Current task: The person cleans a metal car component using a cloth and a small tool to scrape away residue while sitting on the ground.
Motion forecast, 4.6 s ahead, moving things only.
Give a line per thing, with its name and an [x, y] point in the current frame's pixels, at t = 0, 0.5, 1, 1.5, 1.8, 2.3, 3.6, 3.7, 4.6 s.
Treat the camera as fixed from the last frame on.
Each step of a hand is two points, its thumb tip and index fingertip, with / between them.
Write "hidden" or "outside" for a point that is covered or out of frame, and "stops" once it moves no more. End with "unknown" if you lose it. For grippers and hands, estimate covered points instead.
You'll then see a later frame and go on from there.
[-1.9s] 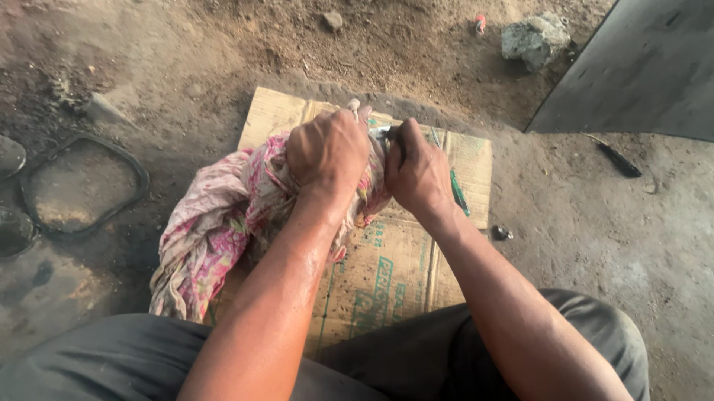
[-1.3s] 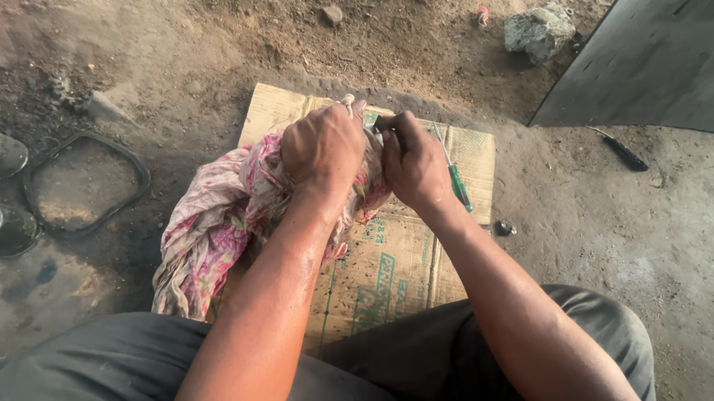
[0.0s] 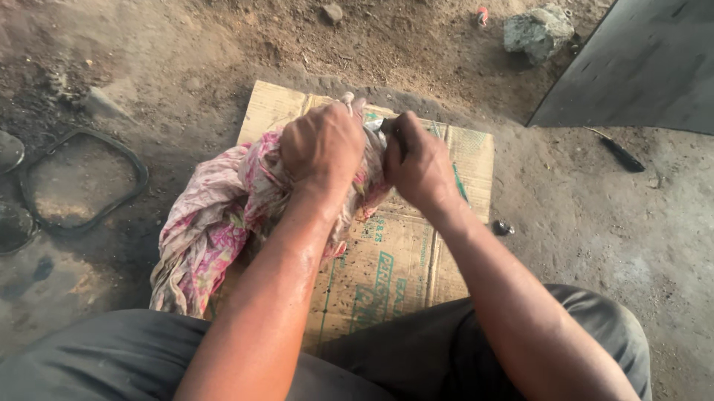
silver metal car component: [374, 134] [379, 135] [375, 134] [378, 134] [381, 140] [383, 135] [389, 143] stops
small flat dark scraper: [387, 126] [392, 127] [385, 129] [394, 126] [438, 115] [399, 120] [408, 131] stops
left hand: [358, 102]/[339, 138] [354, 107]/[340, 135] [354, 104]/[342, 133] [362, 103]/[343, 141] [358, 104]/[340, 141] [373, 98]/[353, 127] [375, 103]/[351, 126] [379, 101]/[356, 124] [375, 104]/[353, 130]
right hand: [395, 135]/[396, 128] [395, 134]/[398, 131] [391, 137]/[396, 133] [393, 134]/[393, 130] [436, 116]/[437, 108] [407, 119]/[405, 120] [419, 126]/[413, 128] [410, 130]/[403, 131] [420, 130]/[413, 132]

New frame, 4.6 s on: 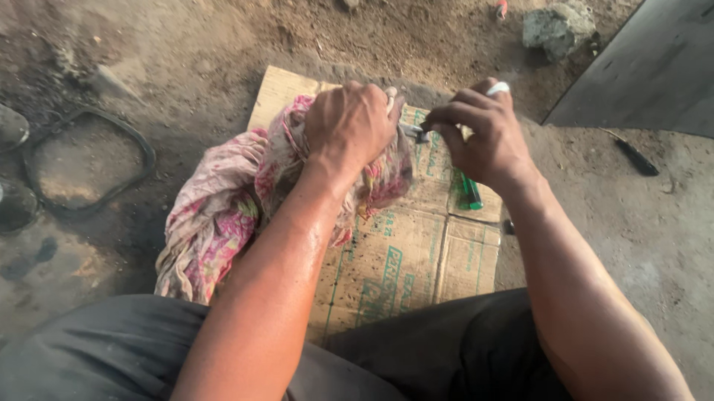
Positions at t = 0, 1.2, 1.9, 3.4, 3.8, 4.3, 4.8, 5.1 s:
pink floral cloth: [258, 192] [259, 193] [254, 194] [253, 188] [257, 189] [252, 189] [261, 177] [296, 193]
silver metal car component: [405, 136] [406, 148] [402, 150] hidden hidden [375, 177] [363, 167] [356, 161]
small flat dark scraper: [425, 128] [417, 136] [429, 126] hidden hidden [444, 166] stops
left hand: [392, 95]/[368, 122] [394, 95]/[366, 122] [387, 96]/[360, 128] [409, 144]/[410, 100] [396, 125]/[388, 119] [339, 68]/[334, 77] [412, 147]/[409, 142] [351, 87]/[364, 92]
right hand: [438, 124]/[431, 125] [434, 127]/[432, 123] [439, 129]/[438, 123] [364, 194]/[365, 141] [366, 192]/[370, 134] [364, 195]/[378, 121] [377, 196]/[393, 127] [367, 215]/[379, 137]

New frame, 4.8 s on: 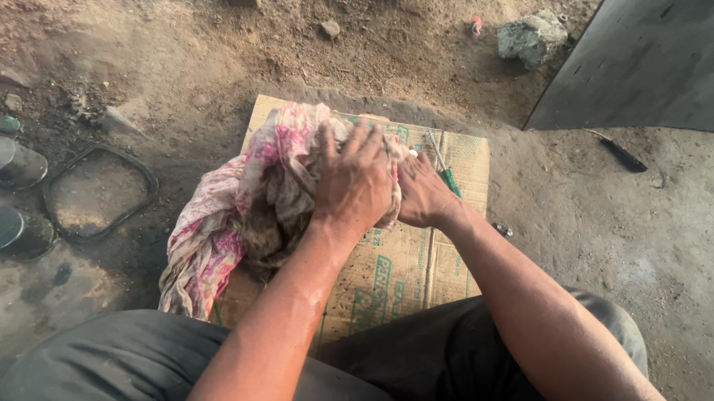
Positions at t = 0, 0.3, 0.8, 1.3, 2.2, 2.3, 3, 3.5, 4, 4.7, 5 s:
pink floral cloth: [257, 195] [289, 208] [256, 185] [244, 214] [295, 217] [302, 213] [302, 226] [309, 223] [310, 224] [306, 214] [286, 209]
silver metal car component: [350, 181] [343, 176] [332, 168] [341, 137] [302, 77] [331, 124] [354, 155] [346, 151] [356, 157] [343, 146] [354, 148]
left hand: [391, 160]/[389, 156] [329, 111]/[342, 115] [317, 89]/[316, 93] [361, 176]/[321, 100] [321, 116]/[265, 28] [338, 161]/[328, 80] [365, 185]/[348, 109] [355, 185]/[342, 113] [359, 185]/[346, 117] [352, 181]/[334, 102] [364, 179]/[345, 93]
right hand: [365, 207]/[378, 143] [355, 225]/[363, 153] [350, 226]/[355, 141] [370, 174]/[389, 159] [422, 184]/[416, 177] [441, 128]/[433, 139] [415, 180]/[417, 179] [382, 151]/[370, 151] [386, 153]/[388, 144] [388, 242]/[391, 237] [406, 181]/[417, 175]

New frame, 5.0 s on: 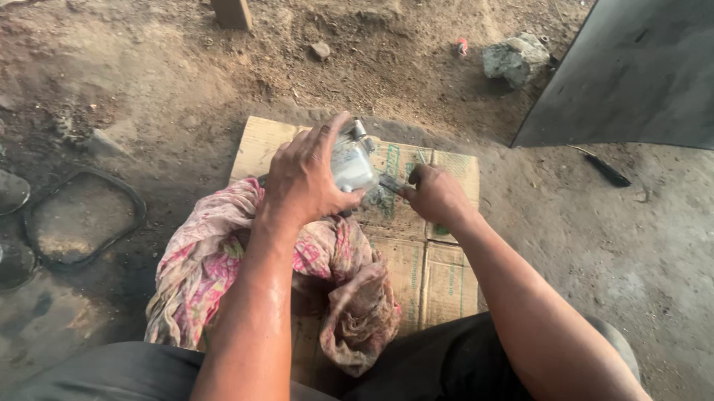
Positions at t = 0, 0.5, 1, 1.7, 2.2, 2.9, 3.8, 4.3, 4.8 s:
silver metal car component: [349, 165] [349, 169] [352, 165] [375, 164] [373, 167] [373, 167] [376, 164] [372, 161] [366, 170]
small flat dark scraper: [392, 184] [367, 276] [422, 164] hidden hidden hidden hidden hidden [405, 155]
left hand: [359, 196]/[341, 110] [364, 196]/[343, 115] [373, 185]/[346, 118] [385, 193]/[360, 120] [385, 190]/[360, 121] [385, 195]/[360, 122] [392, 197]/[364, 123] [383, 197]/[361, 108] [378, 198]/[363, 101]
right hand: [401, 196]/[411, 189] [377, 264]/[376, 269] [419, 172]/[403, 160] [402, 151]/[401, 144] [398, 149]/[397, 140] [401, 149]/[399, 142] [404, 149]/[405, 142] [400, 142]/[405, 135] [413, 148]/[412, 141]

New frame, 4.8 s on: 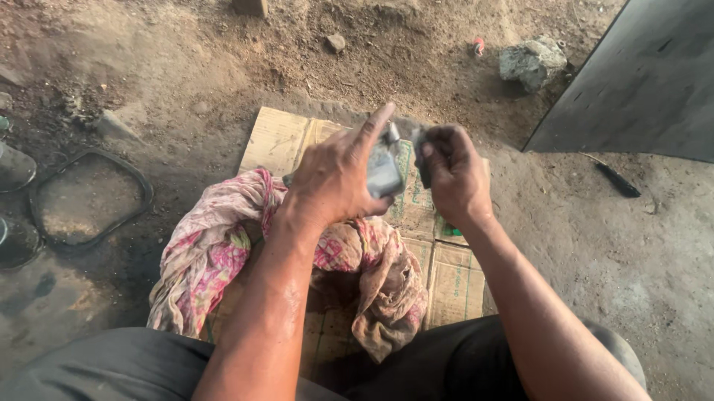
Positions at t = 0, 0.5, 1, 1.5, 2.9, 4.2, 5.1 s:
silver metal car component: [380, 169] [382, 167] [379, 165] [381, 163] [375, 179] [362, 190] [363, 190]
small flat dark scraper: [422, 156] [416, 166] [397, 171] [382, 174] [404, 159] [403, 170] [402, 169]
left hand: [391, 198]/[384, 99] [395, 197]/[381, 109] [389, 201]/[385, 110] [389, 193]/[388, 113] [384, 204]/[373, 119] [362, 156]/[373, 120] [362, 161]/[375, 121]
right hand: [428, 149]/[427, 142] [417, 160]/[415, 147] [406, 168]/[396, 160] [402, 172]/[392, 161] [403, 162]/[398, 151] [386, 167]/[390, 144] [385, 168]/[387, 147]

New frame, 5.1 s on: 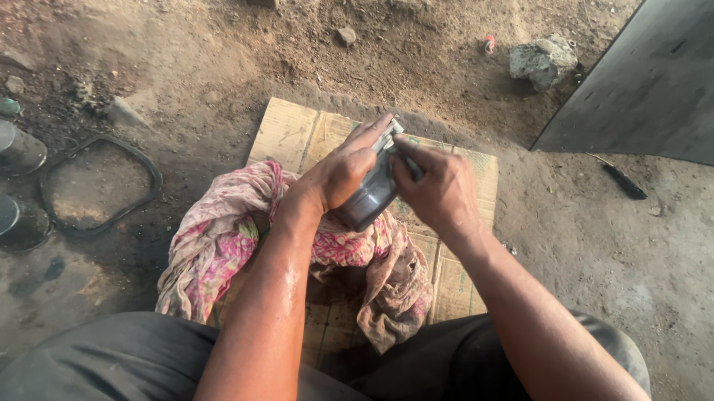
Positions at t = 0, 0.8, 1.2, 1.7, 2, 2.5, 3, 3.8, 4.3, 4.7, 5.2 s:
small flat dark scraper: [409, 164] [393, 174] [376, 180] [386, 178] [393, 167] [407, 151] [404, 155] [400, 156] [392, 153] [397, 148] [399, 149]
left hand: [370, 155]/[383, 115] [367, 139]/[381, 113] [364, 126]/[380, 112] [368, 132]/[383, 111] [368, 136]/[386, 113] [380, 174]/[391, 106] [378, 175]/[395, 126] [377, 180]/[392, 114] [382, 183]/[395, 111] stops
right hand: [393, 163]/[395, 141] [383, 164]/[388, 150] [373, 182]/[366, 174] [382, 165]/[386, 161] [389, 159]/[393, 155] [411, 152]/[411, 149] [404, 164]/[412, 164] [403, 166]/[408, 170] [398, 165]/[401, 158] [395, 160]/[401, 154] [397, 159]/[403, 153]

